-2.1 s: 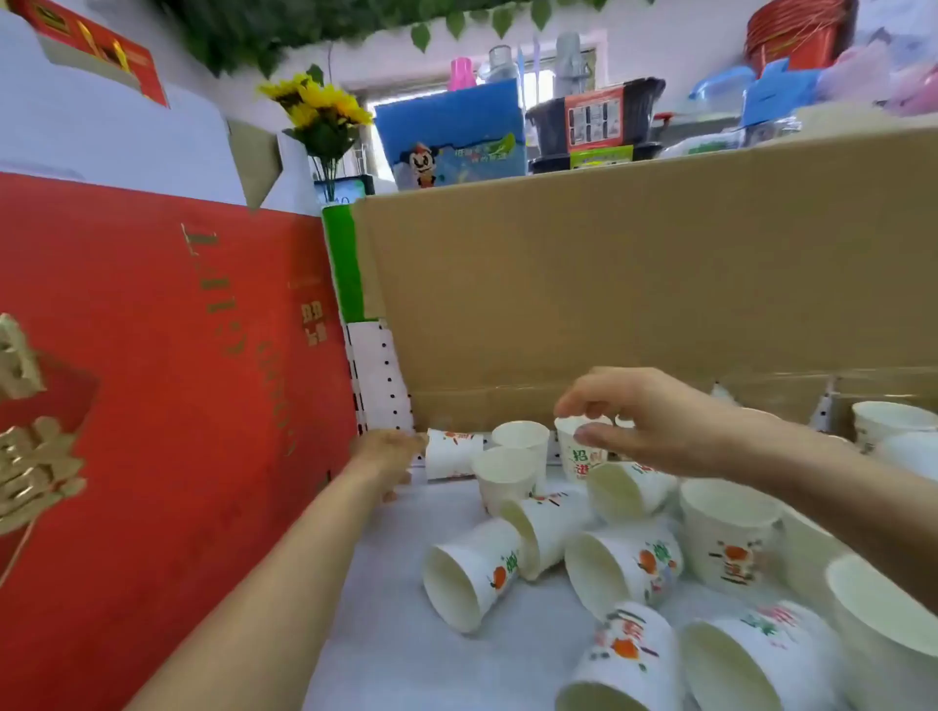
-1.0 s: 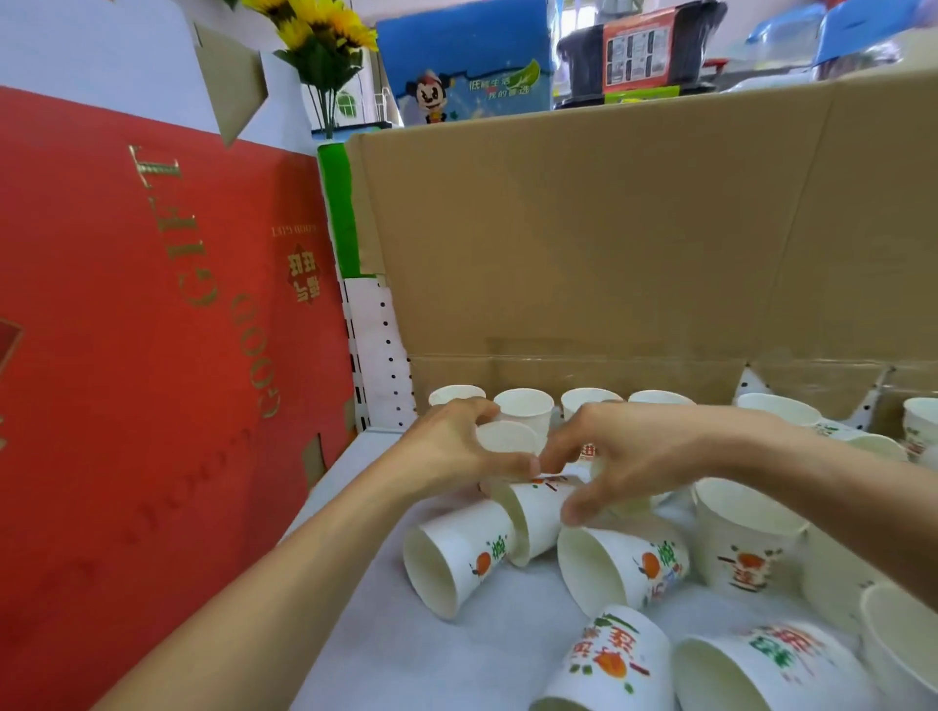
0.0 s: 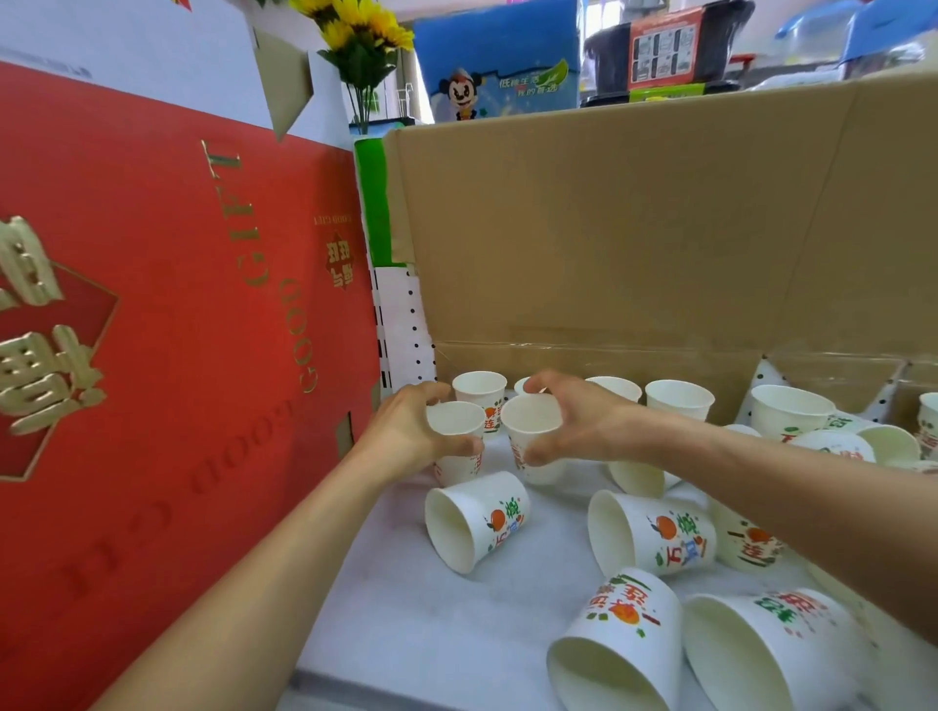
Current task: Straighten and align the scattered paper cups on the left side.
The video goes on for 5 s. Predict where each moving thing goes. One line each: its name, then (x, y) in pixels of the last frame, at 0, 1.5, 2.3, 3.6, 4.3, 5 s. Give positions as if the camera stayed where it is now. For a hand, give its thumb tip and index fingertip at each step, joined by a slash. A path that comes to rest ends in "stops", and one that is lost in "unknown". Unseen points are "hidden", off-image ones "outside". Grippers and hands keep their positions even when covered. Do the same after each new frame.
white printed paper cup: (533, 435) (551, 447) stops
white printed paper cup: (476, 519) (422, 497) (408, 477) stops
white printed paper cup: (651, 534) (518, 515) (555, 523) stops
white printed paper cup: (616, 645) (616, 645) (590, 620) (400, 616) stops
white printed paper cup: (772, 649) (772, 649) (716, 633) (509, 604) stops
white printed paper cup: (750, 540) (750, 540) (750, 540) (750, 540) (688, 554) (632, 592)
white printed paper cup: (907, 637) (907, 637) (907, 637) (907, 637) (832, 666) (813, 666)
left hand: (485, 443)/(455, 391) (445, 517)/(432, 439) (676, 700)/(575, 593) (826, 510)/(751, 414) (783, 603)/(684, 488) (780, 449)/(690, 378)
right hand: (523, 457)/(522, 383) (515, 548)/(494, 436) outside/(656, 578) outside outside/(857, 540) (780, 437)/(792, 436)

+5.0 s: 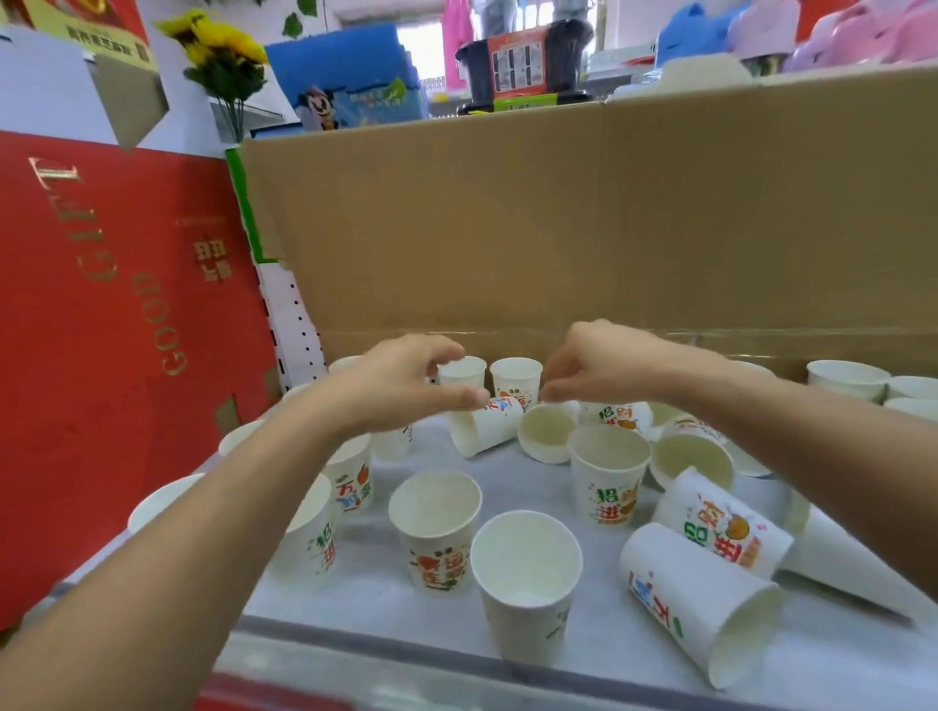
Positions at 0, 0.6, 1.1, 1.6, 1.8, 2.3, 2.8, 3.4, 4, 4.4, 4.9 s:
white printed paper cup: (608, 472) (608, 472) (608, 472) (608, 472) (608, 472) (608, 472) (608, 472) (608, 472) (608, 472) (602, 484) (554, 453)
white printed paper cup: (485, 425) (476, 413) (432, 443) (436, 434) stops
white printed paper cup: (548, 431) (549, 411) (517, 436) (501, 437) stops
white printed paper cup: (659, 405) (659, 405) (659, 405) (659, 405) (659, 405) (656, 382) stops
white printed paper cup: (617, 416) (617, 416) (617, 416) (617, 416) (617, 416) (617, 416) (624, 423) (624, 422) (589, 412) stops
white printed paper cup: (690, 456) (690, 456) (690, 456) (690, 456) (690, 456) (690, 456) (690, 456) (698, 435) (658, 439) (670, 431) (670, 431)
white printed paper cup: (721, 528) (721, 528) (721, 528) (721, 528) (721, 528) (721, 528) (721, 528) (721, 528) (721, 528) (723, 523) (751, 548)
left hand: (496, 399)/(469, 350) (490, 407)/(478, 373) (496, 403)/(450, 406) (544, 433)/(552, 400) (571, 387)/(580, 361) (593, 379)/(598, 375) (670, 395)/(606, 397) (648, 417)/(626, 405) (603, 388)/(597, 381) (644, 491)/(647, 431) (787, 707)/(820, 549)
right hand: (539, 395)/(562, 396) (555, 377)/(555, 390) (536, 404)/(542, 427) (614, 382)/(630, 395) (663, 368)/(645, 360) (691, 363)/(688, 375) (687, 385)/(694, 391) (718, 396)/(695, 397) (682, 388)/(677, 386) (696, 492)/(691, 457) (691, 554)/(680, 481)

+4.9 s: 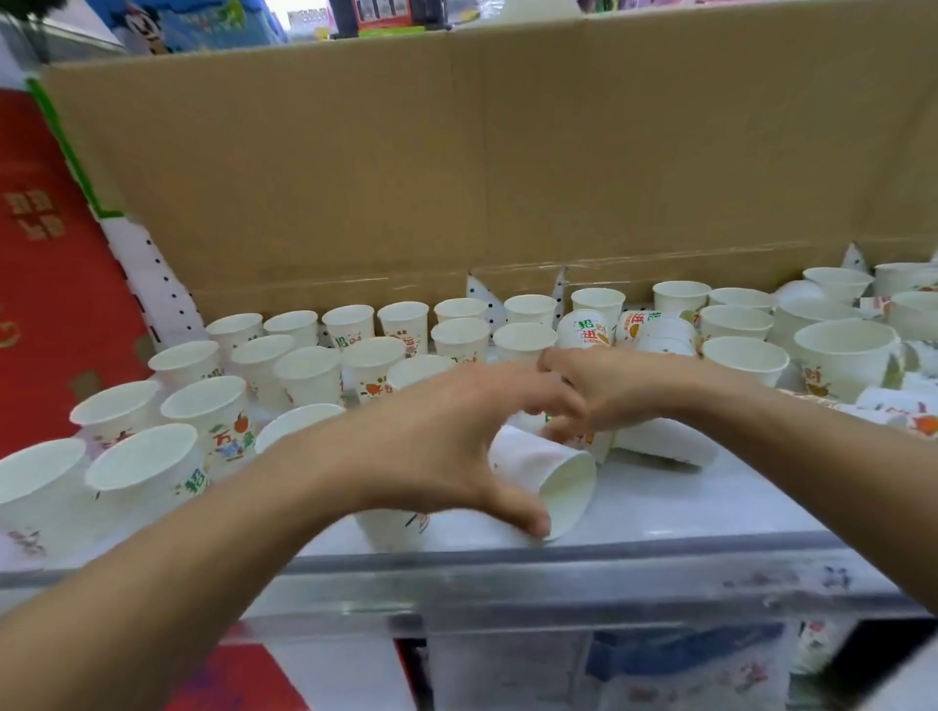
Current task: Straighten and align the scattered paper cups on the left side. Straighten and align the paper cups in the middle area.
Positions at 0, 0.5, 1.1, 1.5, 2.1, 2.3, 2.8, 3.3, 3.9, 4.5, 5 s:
white printed paper cup: (542, 478) (561, 500) (513, 434) (484, 446) (470, 448) stops
white printed paper cup: (583, 432) (610, 368) (632, 362) (582, 451) (577, 463) (554, 458) stops
white printed paper cup: (667, 441) (667, 441) (667, 441) (667, 441) (712, 476) (701, 452) (686, 449) stops
white printed paper cup: (585, 331) (585, 331) (585, 331) (585, 331) (585, 331) (585, 331) (585, 331) (628, 374) (545, 378) (533, 374) (542, 379)
white printed paper cup: hidden hidden hidden hidden hidden hidden hidden (690, 314) (598, 339) (591, 336) (613, 337)
left hand: (563, 526)/(599, 411) (544, 539)/(639, 458) (524, 447)/(547, 381) (490, 473)/(536, 396) (661, 464)/(587, 405) (609, 480)/(609, 406) (689, 331)/(644, 322) (683, 366)/(644, 332) (561, 396)/(572, 340) (560, 397)/(555, 343) (613, 334)/(603, 310)
right hand: (535, 444)/(533, 388) (595, 381)/(591, 306) (621, 382)/(605, 300) (580, 478)/(553, 394) (677, 512)/(641, 404) (682, 487)/(655, 407) (769, 405)/(713, 321) (716, 299)/(698, 282) (592, 329)/(593, 304) (579, 346)/(584, 316) (594, 298)/(595, 303)

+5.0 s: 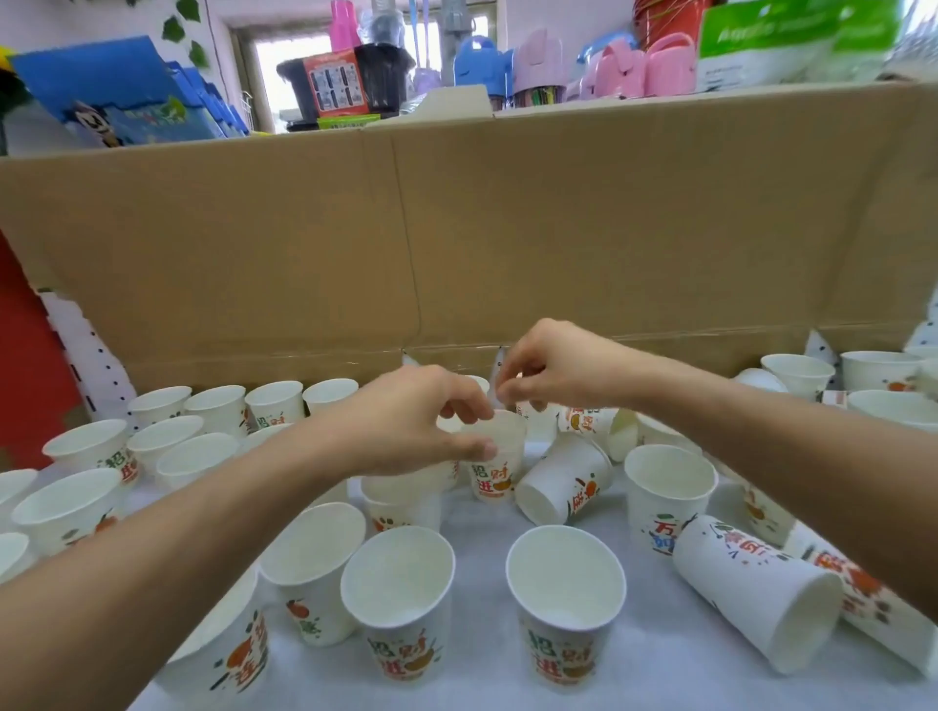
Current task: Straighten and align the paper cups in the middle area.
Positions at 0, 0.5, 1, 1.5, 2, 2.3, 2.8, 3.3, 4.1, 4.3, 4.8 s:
white printed paper cup: (564, 601) (564, 601) (564, 601) (564, 601) (564, 601) (559, 609) (509, 610) stops
white printed paper cup: (563, 478) (561, 485) (500, 532) (514, 500) (528, 495) (528, 495) (528, 495) (528, 495) hidden hidden hidden
white printed paper cup: (598, 430) (610, 423) (597, 414) (561, 439) (574, 440) (574, 440) (574, 440) (574, 440) hidden hidden hidden
white printed paper cup: (668, 497) (668, 497) (668, 497) (668, 497) (668, 497) (650, 507) (634, 519) (634, 519) (634, 519) (634, 519) hidden
white printed paper cup: (756, 589) (756, 589) (756, 589) (756, 589) (756, 589) (756, 589) (756, 589) (775, 590) (684, 606) (649, 623) (618, 627)
white printed paper cup: (865, 598) (865, 598) (865, 598) (865, 598) (865, 598) (865, 598) (865, 598) (872, 582) (847, 611) (796, 613) (762, 602)
left hand: (502, 446)/(501, 414) (558, 446)/(591, 437) (537, 472)/(547, 477) (524, 458)/(554, 459) (608, 485)/(587, 434) (653, 639)/(636, 527) (758, 637)/(866, 532) (798, 654)/(860, 548) (764, 633)/(758, 529) (731, 655)/(730, 545) (726, 458)/(732, 416)
right hand: (497, 397)/(500, 402) (622, 425)/(581, 402) (600, 370)/(592, 381) (580, 401)/(589, 417) (632, 462)/(612, 407) (615, 516)/(591, 430) (793, 497)/(762, 432) (898, 650)/(897, 518) (861, 537)/(814, 546) (838, 541)/(796, 552) (833, 476)/(806, 457)

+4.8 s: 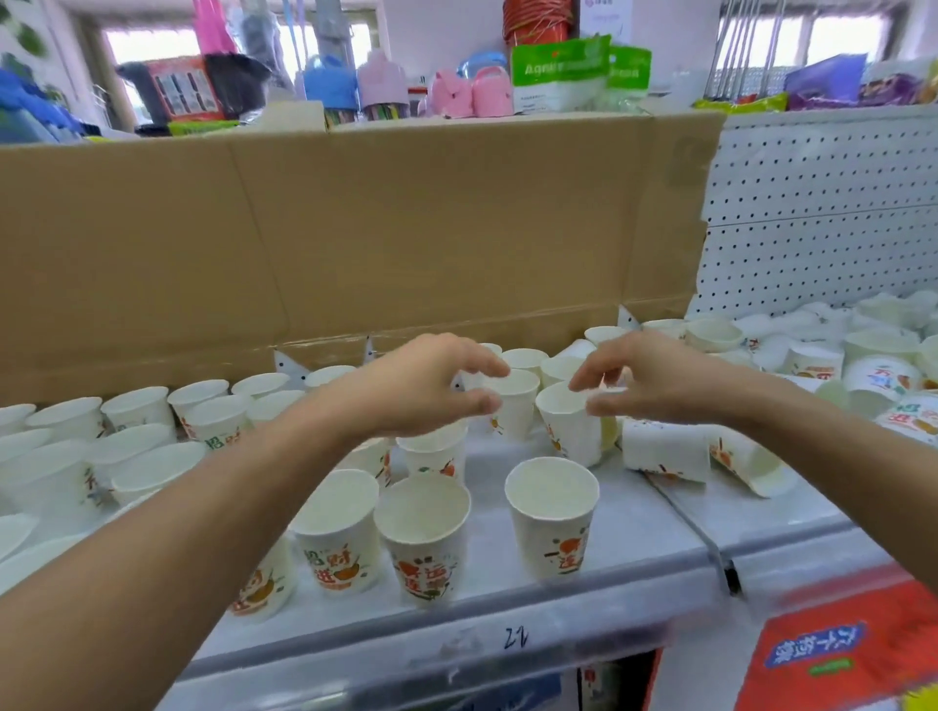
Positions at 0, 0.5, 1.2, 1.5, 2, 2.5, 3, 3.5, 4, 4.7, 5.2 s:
white printed paper cup: (510, 402) (514, 426) (496, 439) stops
white printed paper cup: (572, 421) (579, 446) (572, 453) stops
white printed paper cup: (523, 362) (523, 362) (528, 375) (484, 382) (470, 385) (470, 385) (470, 385) (470, 385) hidden hidden hidden
white printed paper cup: (563, 369) (563, 369) (563, 380) (533, 397) (521, 406) stops
white printed paper cup: (577, 350) (577, 350) (577, 350) (577, 350) (577, 350) (570, 357) (526, 351) (522, 356) (578, 345) hidden hidden
white printed paper cup: hidden hidden hidden (605, 373) (605, 373) (599, 383) (580, 381) (570, 362) (614, 344) stops
white printed paper cup: hidden hidden (603, 417) (603, 417) (603, 417) (603, 417) (603, 417) (603, 417) (595, 395) (601, 368) (585, 388)
white printed paper cup: hidden hidden (680, 400) (680, 400) (680, 400) (680, 400) (680, 400) (680, 400) (680, 400) (673, 406) (659, 392)
left hand: (501, 396)/(513, 367) (505, 416)/(521, 418) (525, 389)/(544, 348) (495, 390)/(501, 352) (559, 342)/(558, 327) (586, 374)/(584, 348) (514, 352)/(516, 354) (501, 346)/(513, 341) (607, 412)/(584, 375) (593, 383)/(600, 337) (584, 388)/(608, 340)
right hand: (585, 404)/(572, 394) (604, 424)/(594, 433) (563, 385)/(535, 343) (535, 394)/(505, 351) (613, 370)/(579, 354) (607, 386)/(594, 379) (576, 395)/(536, 374) (570, 353)/(568, 351) (644, 377)/(631, 364) (679, 416)/(655, 390) (671, 413)/(655, 372)

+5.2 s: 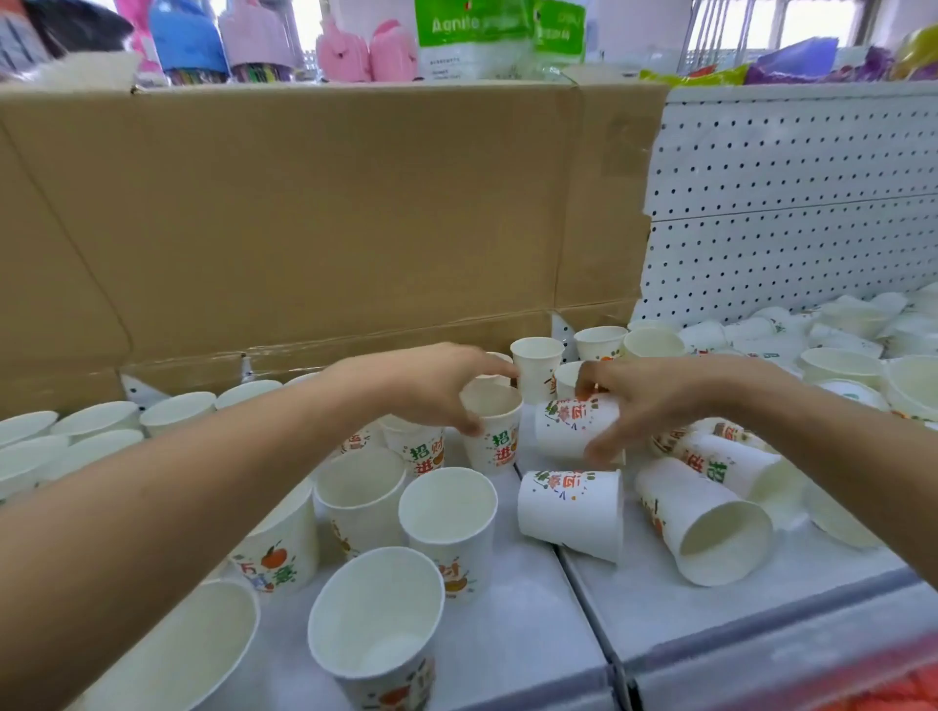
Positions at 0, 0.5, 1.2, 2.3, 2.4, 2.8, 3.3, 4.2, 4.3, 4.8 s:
white printed paper cup: (491, 424) (529, 434) (529, 434) hidden hidden hidden hidden hidden hidden hidden
white printed paper cup: (702, 519) (702, 519) (656, 526) (670, 503) stops
white printed paper cup: (743, 474) (743, 474) (743, 474) (743, 474) (743, 474) (748, 502) (735, 479) (729, 534) stops
white printed paper cup: hidden hidden outside outside outside outside outside (853, 500) stops
white printed paper cup: hidden hidden (699, 408) (699, 408) (699, 408) (699, 408) (699, 408) (699, 408) (699, 408) (711, 437)
left hand: (486, 426)/(521, 364) (588, 480)/(597, 401) (627, 523)/(595, 435) (626, 531)/(603, 431) (721, 515)/(684, 404) (717, 496)/(804, 438) (805, 493)/(731, 400) (764, 415)/(703, 362) (669, 379)/(637, 350) (585, 412)/(585, 421)
right hand: (587, 460)/(576, 403) (578, 463)/(518, 387) (720, 552)/(623, 499) (770, 413)/(701, 368) (816, 416)/(762, 379) (927, 516)/(819, 421) (896, 454)/(851, 404) (794, 396)/(741, 371) (741, 397)/(711, 379) (731, 455)/(722, 462)

